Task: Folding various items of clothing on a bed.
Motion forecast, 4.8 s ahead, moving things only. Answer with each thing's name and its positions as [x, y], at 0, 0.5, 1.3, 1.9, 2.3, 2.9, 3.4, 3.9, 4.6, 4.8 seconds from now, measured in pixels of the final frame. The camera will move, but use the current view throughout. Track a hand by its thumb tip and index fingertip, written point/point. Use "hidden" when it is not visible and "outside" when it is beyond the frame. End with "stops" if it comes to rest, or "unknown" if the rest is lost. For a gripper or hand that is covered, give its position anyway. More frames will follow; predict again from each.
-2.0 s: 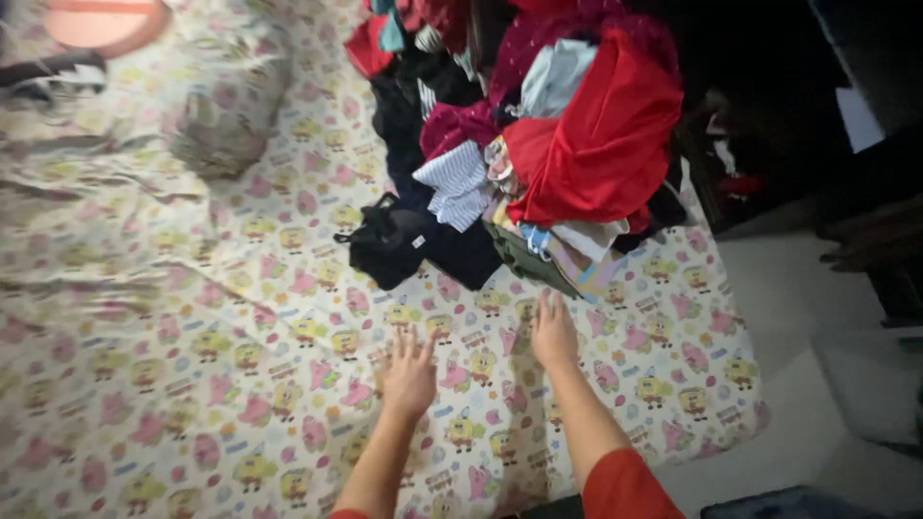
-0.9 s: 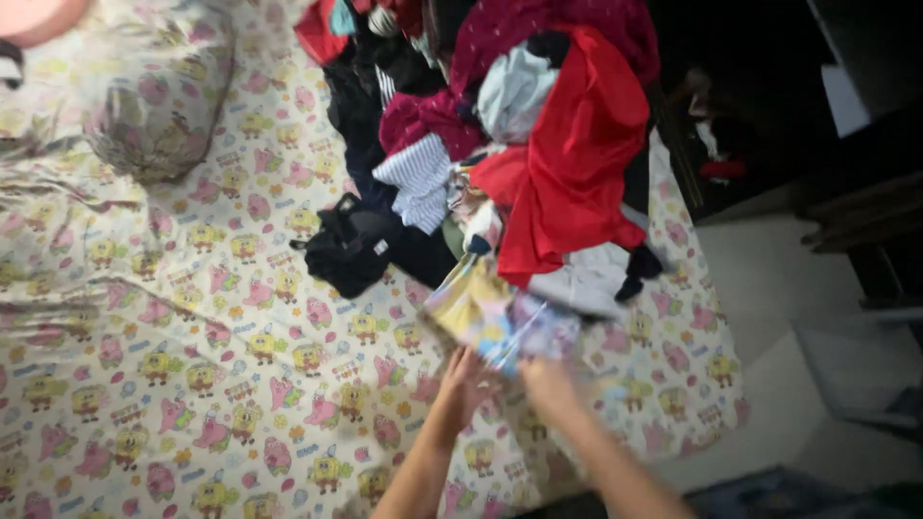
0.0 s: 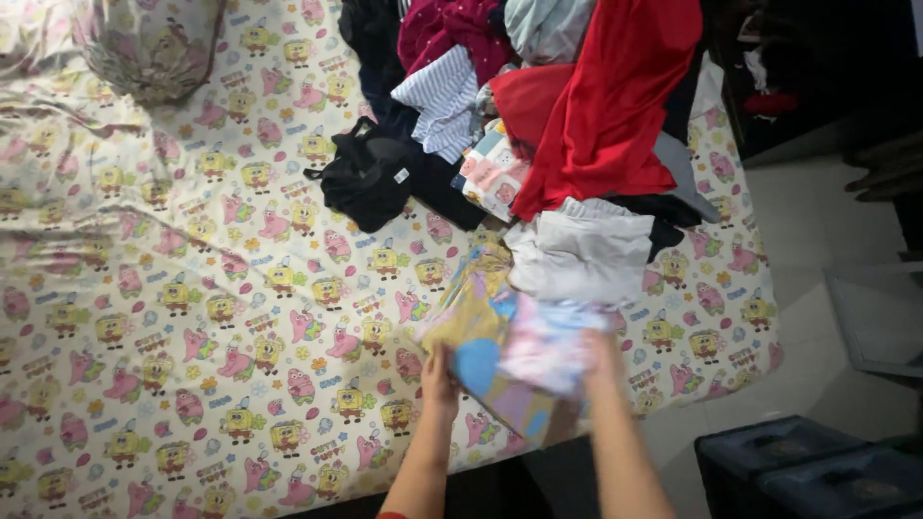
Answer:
yellow cloth with blue and pink patches: [487, 353] [510, 346] [154, 201] [181, 215] stops
pink and blue tie-dye garment: [555, 343] [609, 323] stops
white shorts: [580, 255] [580, 255] [580, 255] [580, 255] [562, 255] [542, 270] [458, 180] [387, 224] [443, 319] [452, 343]
left hand: [442, 342]/[448, 347] [457, 349]/[458, 347] outside [292, 325]/[281, 302] [427, 339]/[431, 310] [537, 283]/[490, 203] [442, 319]/[464, 53] [230, 260]/[239, 219] [378, 422]/[397, 401] [408, 446]/[410, 431]
right hand: [583, 331]/[582, 333] [568, 393]/[549, 387] [156, 187]/[159, 172] [409, 290]/[416, 262] [550, 264]/[556, 219] [576, 242]/[581, 200] [644, 371]/[605, 52] [401, 242]/[355, 164] [466, 438]/[454, 414] [468, 439]/[449, 411]

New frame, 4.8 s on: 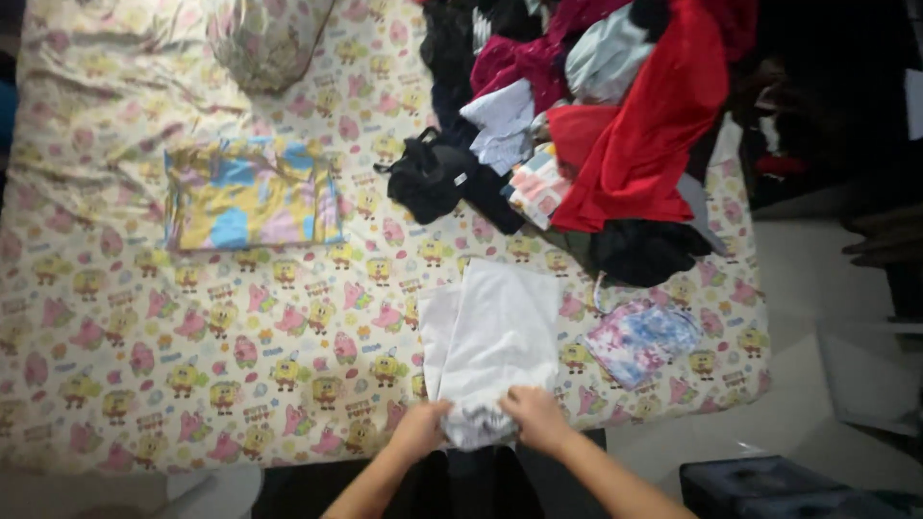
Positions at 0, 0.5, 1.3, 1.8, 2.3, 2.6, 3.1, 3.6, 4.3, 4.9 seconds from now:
pink and blue tie-dye garment: [643, 339] [643, 339] [643, 339] [648, 338] [652, 322] [624, 316] [445, 285] [255, 201] [251, 207] [251, 207]
white shorts: [490, 346] [492, 312] [724, 327] stops
red long-sleeved shirt: [652, 137] [652, 137] [652, 137] [652, 137] [652, 137] [652, 137] [652, 137] [652, 137] [675, 135] [606, 204]
left hand: [451, 427]/[455, 414] [460, 325]/[413, 320] [703, 352]/[696, 324] [630, 346]/[602, 333] [634, 324]/[625, 313] [602, 332]/[599, 313] [403, 296]/[399, 272] [189, 217]/[167, 199] [424, 311]/[409, 281] [575, 241]/[580, 236]
right hand: [510, 427]/[497, 399] [513, 309]/[566, 301] [780, 362]/[782, 350] [670, 369]/[662, 373] [682, 357]/[653, 341] [643, 335]/[645, 311] [497, 283]/[488, 283] [317, 198]/[321, 175] [600, 208]/[607, 191] [531, 409]/[510, 402]

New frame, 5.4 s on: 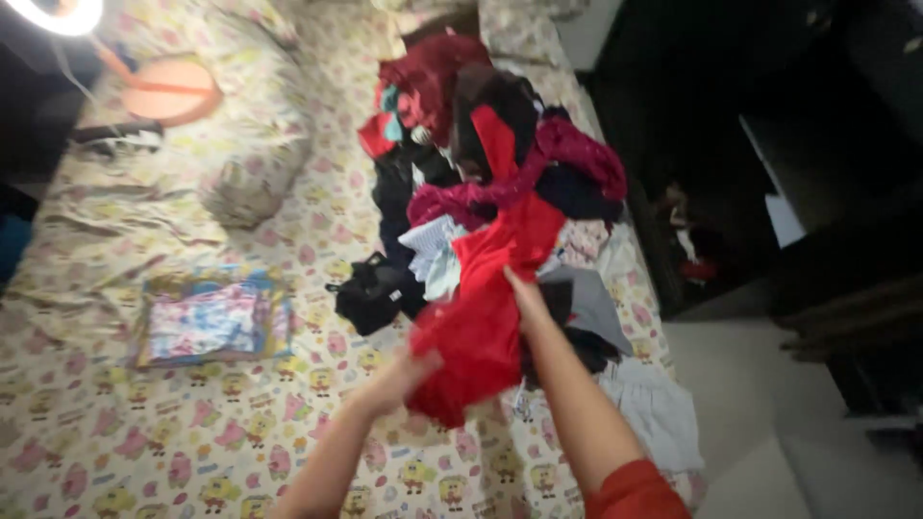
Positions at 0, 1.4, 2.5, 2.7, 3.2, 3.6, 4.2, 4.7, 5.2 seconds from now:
red long-sleeved shirt: [479, 317] [363, 270] [480, 299] [476, 324] [479, 353] [539, 368] [549, 346] [512, 325] [520, 334]
left hand: [438, 359]/[439, 335] [397, 161]/[365, 87] [357, 208]/[384, 147] [513, 224]/[548, 196] [417, 313]/[441, 290] [445, 317]/[449, 298] [418, 276]/[422, 256] [355, 270]/[363, 260] [388, 276]/[408, 245]
right hand: [506, 263]/[503, 255] [347, 228]/[389, 138] [659, 235]/[656, 219] [412, 336]/[411, 319] [467, 300]/[480, 256] [634, 367]/[641, 343] [742, 308]/[728, 276] [682, 290]/[670, 278] [677, 261]/[669, 249]

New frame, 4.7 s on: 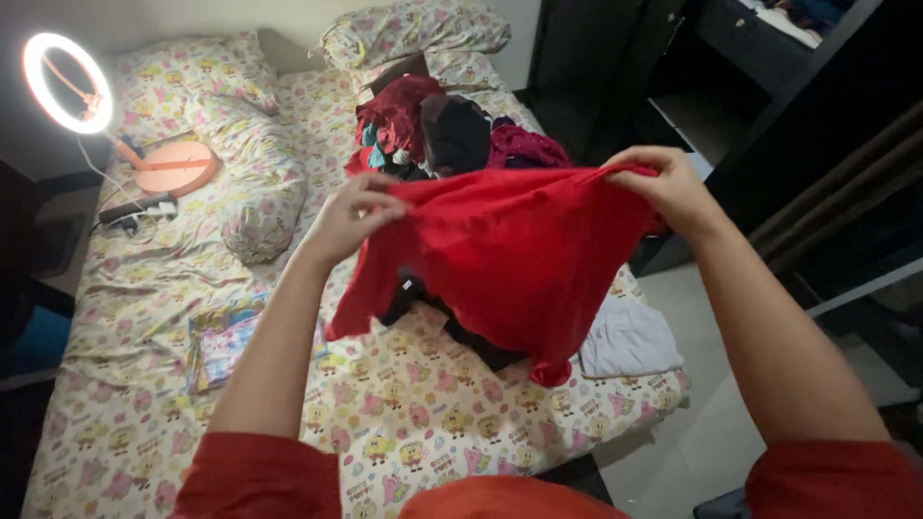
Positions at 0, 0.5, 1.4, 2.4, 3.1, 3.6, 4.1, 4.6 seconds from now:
red long-sleeved shirt: [512, 252] [519, 256] [452, 244] [405, 299] [415, 312] [414, 320] [419, 314] [408, 318]
left hand: [399, 215]/[402, 209] [424, 209]/[432, 188] [287, 127]/[274, 130] [349, 145]/[341, 144] [389, 216]/[388, 197] [414, 252]/[405, 196] [425, 221]/[416, 208] [404, 238]/[416, 225]
right hand: [612, 180]/[604, 176] [601, 159]/[595, 154] [595, 119]/[580, 106] [374, 137]/[384, 136] [400, 230]/[390, 200] [425, 232]/[404, 206] [460, 237]/[470, 238] [420, 272]/[426, 256]

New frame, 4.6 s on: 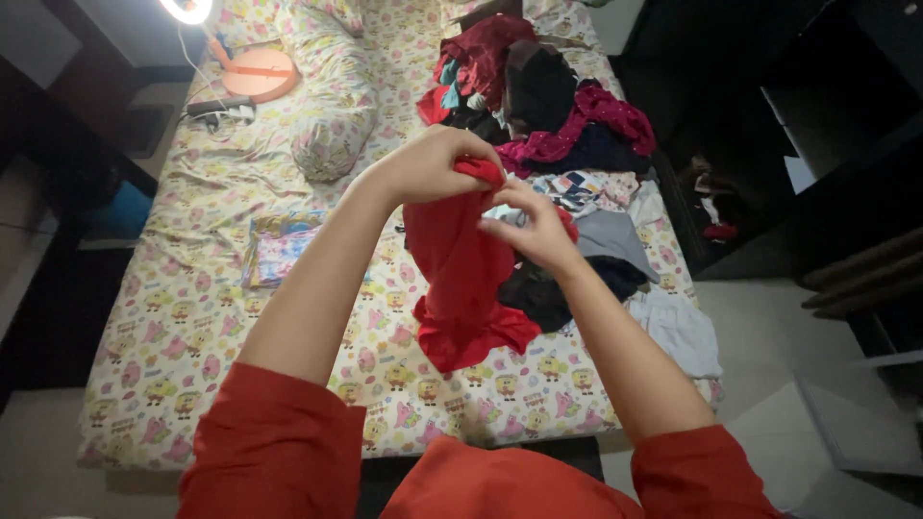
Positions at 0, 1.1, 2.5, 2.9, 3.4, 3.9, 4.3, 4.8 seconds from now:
red long-sleeved shirt: [464, 267] [429, 224] [439, 144] [391, 209] [384, 191] [252, 111] [401, 300] [419, 300]
left hand: [481, 185]/[496, 174] [395, 99]/[441, 75] outside [170, 6]/outside unknown
right hand: [484, 224]/[493, 209] [476, 261]/[456, 231] [582, 197]/[546, 167] [504, 212]/[489, 203] [443, 131]/[449, 115] [487, 145]/[455, 114] [491, 378]/[467, 372] [482, 343]/[485, 313]

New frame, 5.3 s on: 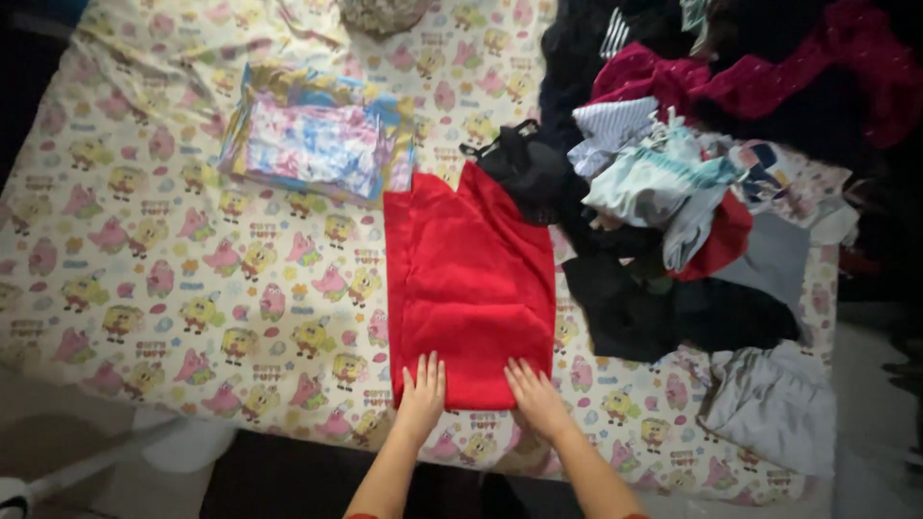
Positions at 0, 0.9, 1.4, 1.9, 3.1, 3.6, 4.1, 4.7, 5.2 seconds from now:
red long-sleeved shirt: [470, 291] [461, 291] [457, 300] [316, 293] [257, 337] stops
black shorts: [622, 307] [622, 307] [622, 307] [622, 307] [600, 346] [674, 357] [619, 369] [553, 362] [603, 387]
left hand: [438, 389]/[440, 359] [428, 331]/[435, 295] [420, 318]/[402, 320] [247, 287]/[247, 267] [529, 317]/[545, 333] [622, 328]/[625, 316] [540, 310]/[544, 298] [498, 385]/[506, 377] [567, 400]/[563, 390]
right hand: [516, 411]/[504, 369] [488, 320]/[492, 283] [494, 314]/[511, 306] [365, 302]/[368, 295] [646, 343]/[619, 340] [769, 380]/[737, 355] [796, 328]/[771, 308] [547, 440]/[543, 413] [644, 402]/[640, 392]

